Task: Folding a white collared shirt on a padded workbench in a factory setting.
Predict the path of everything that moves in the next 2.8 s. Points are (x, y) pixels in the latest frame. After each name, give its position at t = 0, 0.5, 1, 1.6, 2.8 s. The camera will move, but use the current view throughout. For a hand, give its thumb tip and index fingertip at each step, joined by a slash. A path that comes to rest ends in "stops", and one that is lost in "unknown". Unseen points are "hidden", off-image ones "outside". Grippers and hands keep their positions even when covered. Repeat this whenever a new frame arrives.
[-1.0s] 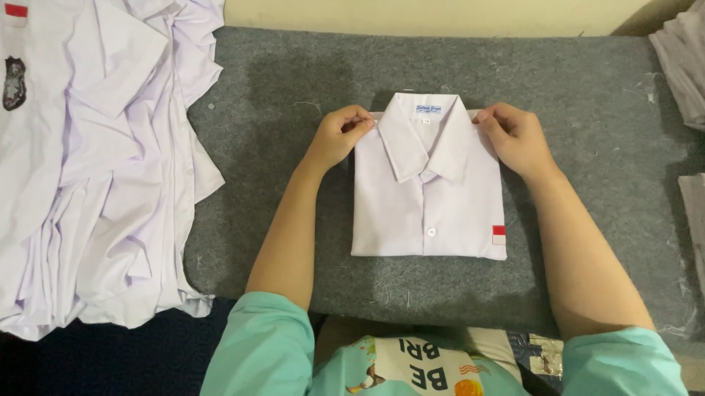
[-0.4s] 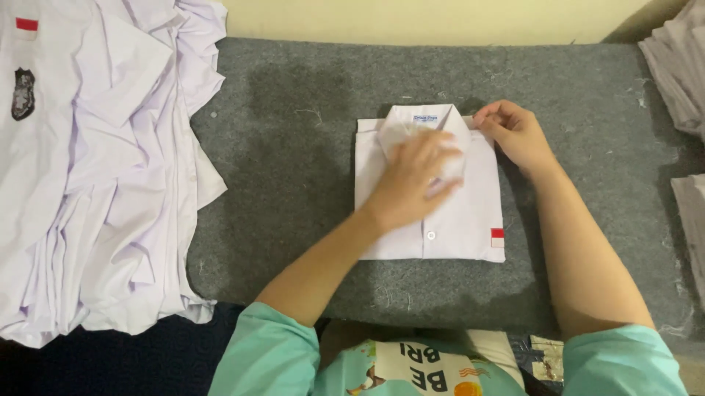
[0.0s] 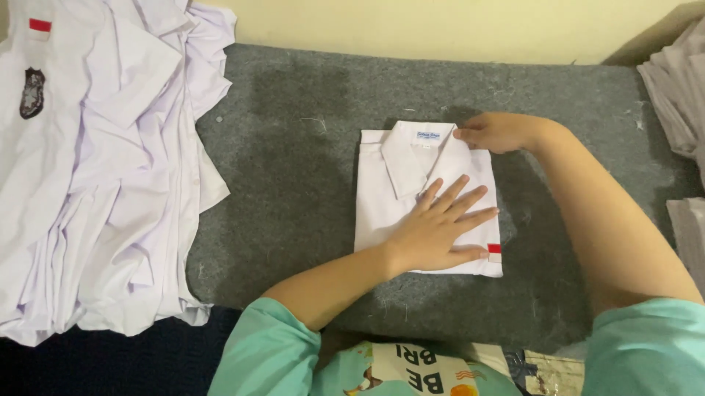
right hand: (453, 129)/(465, 144) (454, 125)/(472, 150) (474, 139)/(473, 145) (495, 147)/(490, 152) (494, 139)/(495, 136)

